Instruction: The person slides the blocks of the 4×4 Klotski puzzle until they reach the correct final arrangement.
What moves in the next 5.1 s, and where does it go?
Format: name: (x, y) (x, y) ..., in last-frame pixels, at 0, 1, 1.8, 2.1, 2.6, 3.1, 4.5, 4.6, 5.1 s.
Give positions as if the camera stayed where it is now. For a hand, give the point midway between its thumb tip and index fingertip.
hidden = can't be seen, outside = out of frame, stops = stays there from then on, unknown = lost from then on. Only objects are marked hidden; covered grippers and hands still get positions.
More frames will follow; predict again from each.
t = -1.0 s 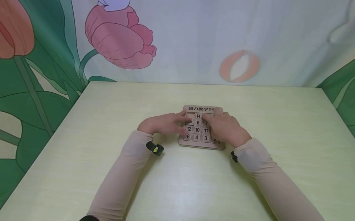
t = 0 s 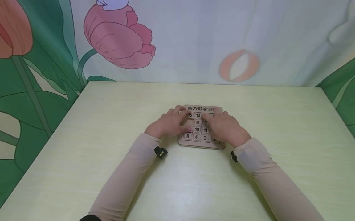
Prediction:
wooden tile numbered 12: (189, 129) (189, 123) stops
wooden tile numbered 8: (187, 136) (187, 136) (188, 130) stops
wooden tile numbered 4: (196, 137) (196, 137) (196, 137) (196, 137) (196, 137) (196, 137) (188, 136) stops

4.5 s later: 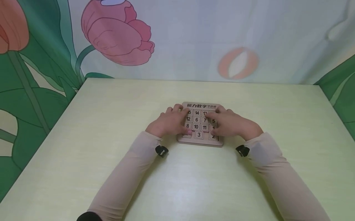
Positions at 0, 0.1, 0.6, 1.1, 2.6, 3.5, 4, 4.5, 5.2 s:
wooden tile numbered 2: (214, 136) (214, 136) (214, 136) (205, 136) stops
wooden tile numbered 1: (214, 128) (214, 128) (214, 128) hidden (213, 132) (213, 136) stops

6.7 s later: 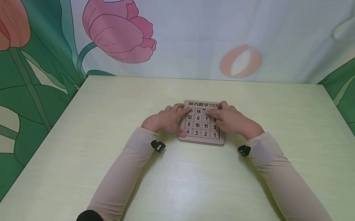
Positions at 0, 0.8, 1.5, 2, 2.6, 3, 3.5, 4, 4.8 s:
wooden tile numbered 15: (191, 111) (190, 111) (197, 111) stops
wooden tile numbered 8: (189, 124) (189, 124) (189, 124) (189, 124) (189, 124) (189, 124) (189, 124) (190, 118) (190, 117)
wooden tile numbered 14: (199, 112) (201, 111) (207, 112) stops

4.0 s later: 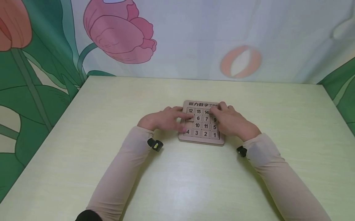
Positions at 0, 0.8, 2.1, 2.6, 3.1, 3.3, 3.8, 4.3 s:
wooden tile numbered 4: (187, 132) (188, 132) (189, 124) stops
wooden tile numbered 3: (196, 133) (196, 133) (188, 132) stops
wooden tile numbered 2: (205, 134) (205, 134) (205, 134) (206, 134) (196, 132) stops
wooden tile numbered 1: (215, 135) (215, 135) (215, 135) (215, 135) (215, 135) (215, 135) (207, 134) (206, 134)
left hand: (189, 121) (191, 121) (191, 119) (196, 122) (193, 120) stops

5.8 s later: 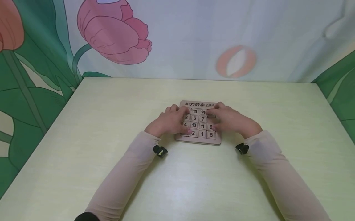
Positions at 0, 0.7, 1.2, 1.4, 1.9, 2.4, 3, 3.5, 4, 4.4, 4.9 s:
wooden tile numbered 15: (195, 112) (195, 112) (195, 112) (195, 112) (195, 112) (195, 112) (202, 112) stops
wooden tile numbered 12: (187, 111) (187, 111) (187, 111) (187, 111) (187, 111) (187, 111) (187, 111) (187, 111) (187, 112) (188, 112) (195, 112)
wooden tile numbered 13: (211, 112) (211, 116) (211, 119) stops
wooden tile numbered 14: (203, 112) (203, 112) (203, 112) (203, 112) (212, 113) stops
right hand: (206, 119) (204, 120) (205, 120) (205, 119) (210, 120) (202, 115) (204, 118) (198, 117) (195, 115) (195, 116) (203, 120)

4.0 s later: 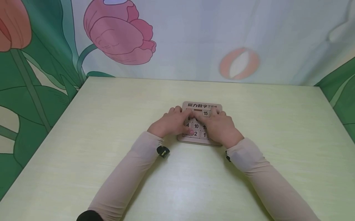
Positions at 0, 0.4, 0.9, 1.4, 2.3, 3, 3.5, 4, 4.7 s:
wooden tile numbered 12: (190, 112) (191, 112) (198, 113) stops
wooden tile numbered 3: (187, 133) (187, 133) (187, 133) (187, 133) (187, 133) (187, 133) (187, 133) (187, 133) (188, 126)
right hand: (197, 116) (198, 117) (205, 121) (207, 119) (211, 123) unknown

